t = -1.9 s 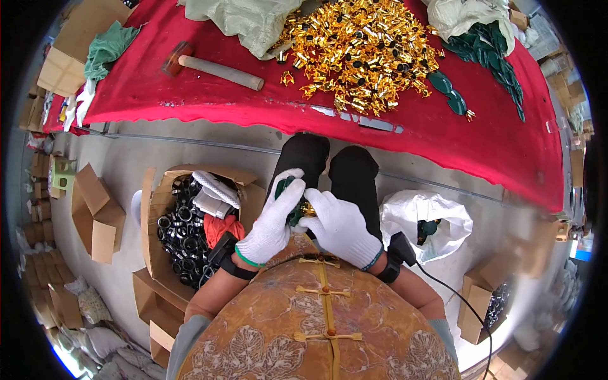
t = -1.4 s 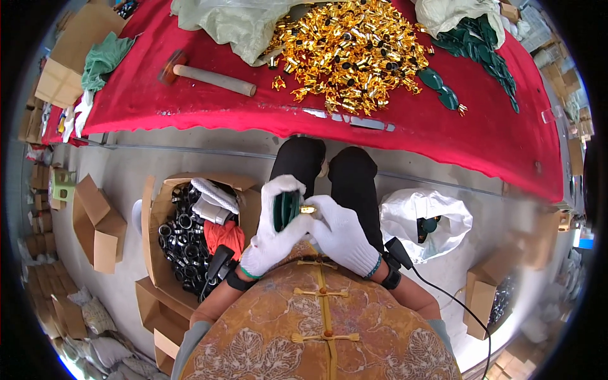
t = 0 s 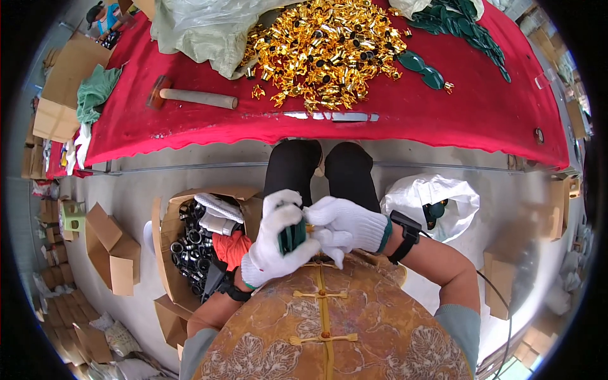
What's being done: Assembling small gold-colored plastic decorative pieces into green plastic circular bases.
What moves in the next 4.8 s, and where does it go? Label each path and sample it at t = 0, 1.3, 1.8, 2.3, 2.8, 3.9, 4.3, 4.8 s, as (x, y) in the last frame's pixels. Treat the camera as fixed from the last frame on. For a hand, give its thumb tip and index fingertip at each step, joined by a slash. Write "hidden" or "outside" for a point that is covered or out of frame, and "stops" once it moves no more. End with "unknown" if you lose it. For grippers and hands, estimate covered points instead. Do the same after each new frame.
stack of green plastic discs: (292, 235) (277, 212) (294, 227) (282, 225) (294, 221) (285, 223) (294, 220) (288, 226)
small gold plastic piece: (310, 228) (295, 215) (295, 219) (294, 222) hidden (296, 221) (299, 224) (302, 227)
left hand: (309, 237)/(293, 210) (281, 200)/(282, 183) (302, 225)/(292, 196) (278, 197)/(292, 191) (301, 218)/(290, 192) (281, 199)/(292, 193) (305, 220)/(293, 194) (286, 200)/(301, 197)
right hand: (307, 211)/(310, 235) (296, 227)/(299, 209) (305, 204)/(303, 222) (296, 233)/(293, 211) (305, 206)/(303, 224) (295, 231)/(301, 217) (304, 208)/(303, 229) (301, 242)/(308, 219)

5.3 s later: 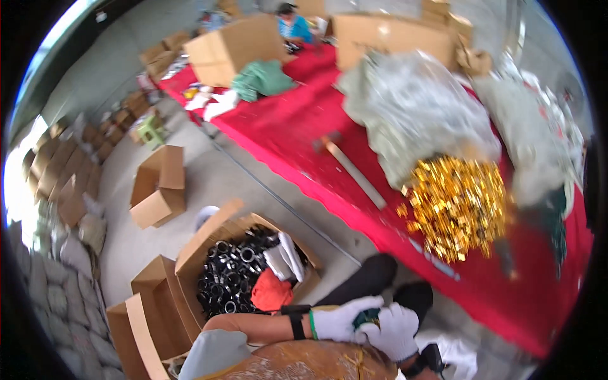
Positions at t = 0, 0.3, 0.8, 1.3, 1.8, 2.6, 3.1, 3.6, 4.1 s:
stack of green plastic discs: (366, 319) (369, 314) (365, 316) (368, 315) (359, 309) (365, 303) (352, 299) (349, 294) (346, 293)
small gold plastic piece: hidden hidden hidden hidden (367, 306) (363, 303) (361, 302) (359, 309) (353, 310)
left hand: (379, 310)/(385, 313) (380, 289)/(379, 304) (371, 322)/(381, 299) (370, 325)/(388, 299) (377, 290)/(379, 300) (376, 309)/(376, 283) (360, 283)/(365, 280) (361, 296)/(361, 282) (357, 301)/(360, 281)
right hand: (361, 327)/(380, 322) (375, 308)/(380, 310) (377, 295)/(364, 298) (364, 305)/(360, 304) (370, 307)/(374, 307) (377, 287)/(361, 286) (362, 302)/(372, 303) (360, 302)/(366, 299) (364, 298)/(350, 308)

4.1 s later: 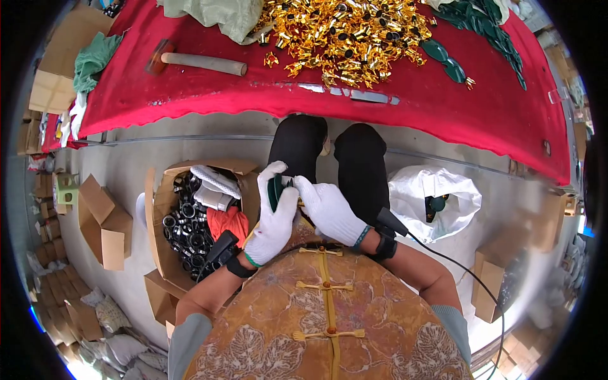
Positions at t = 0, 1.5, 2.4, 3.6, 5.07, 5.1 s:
stack of green plastic discs: (275, 191) (291, 204) (270, 221) (360, 163) (337, 161) (337, 161)
small gold plastic piece: (299, 202) (309, 194) (295, 209) hidden hidden hidden
left hand: (293, 192)/(282, 168) (320, 218)/(290, 174) (302, 245)/(273, 195) (360, 147)/(371, 141) (346, 156)/(354, 151) (345, 157)/(353, 154)
right hand: (302, 184)/(297, 201) (304, 182)/(304, 181) (295, 225)/(291, 200) (466, 171)/(481, 163) (353, 195)/(357, 178) (351, 196)/(355, 181)

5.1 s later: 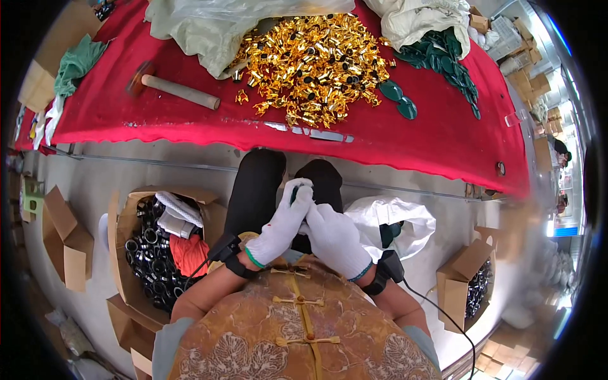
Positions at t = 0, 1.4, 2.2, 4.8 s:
stack of green plastic discs: (295, 194) (287, 222) (278, 206) (277, 219)
left hand: (302, 190)/(309, 187) (287, 198)/(294, 195) (290, 206)/(289, 190) (277, 193)/(288, 204)
right hand: (308, 225)/(312, 211) (293, 234)/(298, 212) (292, 222)/(292, 214) (279, 221)/(291, 212)

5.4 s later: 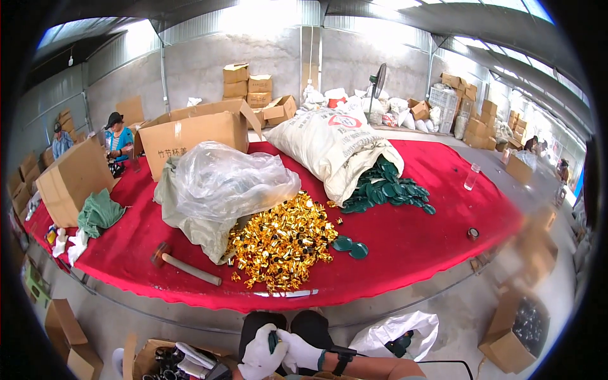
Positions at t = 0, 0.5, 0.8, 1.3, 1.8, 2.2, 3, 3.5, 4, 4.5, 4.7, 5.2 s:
stack of green plastic discs: (273, 341) (269, 341) (277, 356) (278, 343) (277, 357) (278, 362) (273, 359) (277, 360) (276, 356) (272, 345) (280, 347) (274, 365)
left hand: (284, 343)/(277, 329) (277, 339)/(279, 335) (277, 336)/(286, 354) (286, 343)/(285, 341) (276, 338)/(285, 354) (279, 343)/(290, 357) (271, 338)/(283, 356) (278, 342)/(288, 349) (275, 338)/(287, 349) (282, 345)/(284, 343) (287, 344)/(280, 339) (274, 347)/(284, 352)
right hand: (277, 332)/(274, 347) (278, 346)/(277, 341) (282, 352)/(287, 350) (282, 339)/(282, 346) (281, 356)/(289, 353) (284, 358)/(288, 355) (275, 360)/(286, 351) (284, 351)/(287, 349) (278, 352)/(284, 349) (281, 348)/(279, 350) (280, 341)/(276, 348) (280, 363)/(283, 353)

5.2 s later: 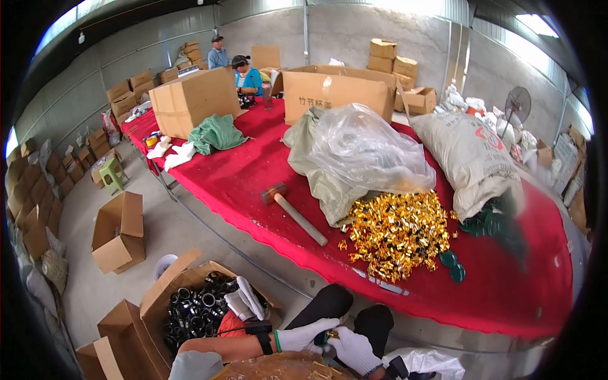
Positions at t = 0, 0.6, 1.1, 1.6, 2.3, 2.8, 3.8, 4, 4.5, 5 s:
stack of green plastic discs: (322, 338) (317, 324) (313, 313) (310, 308) (334, 352) (342, 355) (321, 345) (320, 355) (327, 334) (327, 343)
small gold plastic piece: (333, 333) hidden hidden hidden hidden hidden (332, 343) (331, 345) (329, 348) hidden
left hand: (335, 322)/(339, 331) (328, 315)/(333, 309) (322, 295)/(326, 300) (321, 293)/(320, 296) (351, 331)/(357, 344) (348, 359)/(353, 345) (332, 329)/(335, 339) (334, 337)/(335, 353) (338, 341)/(338, 336) (337, 351)/(336, 341)
right hand: (328, 339)/(337, 331) (322, 325)/(327, 320) (317, 312)/(324, 308) (318, 305)/(313, 313) (334, 359)/(352, 351) (348, 341)/(333, 346) (322, 347)/(333, 347) (322, 355)/(331, 353) (334, 339)/(325, 353) (328, 345)/(328, 346)

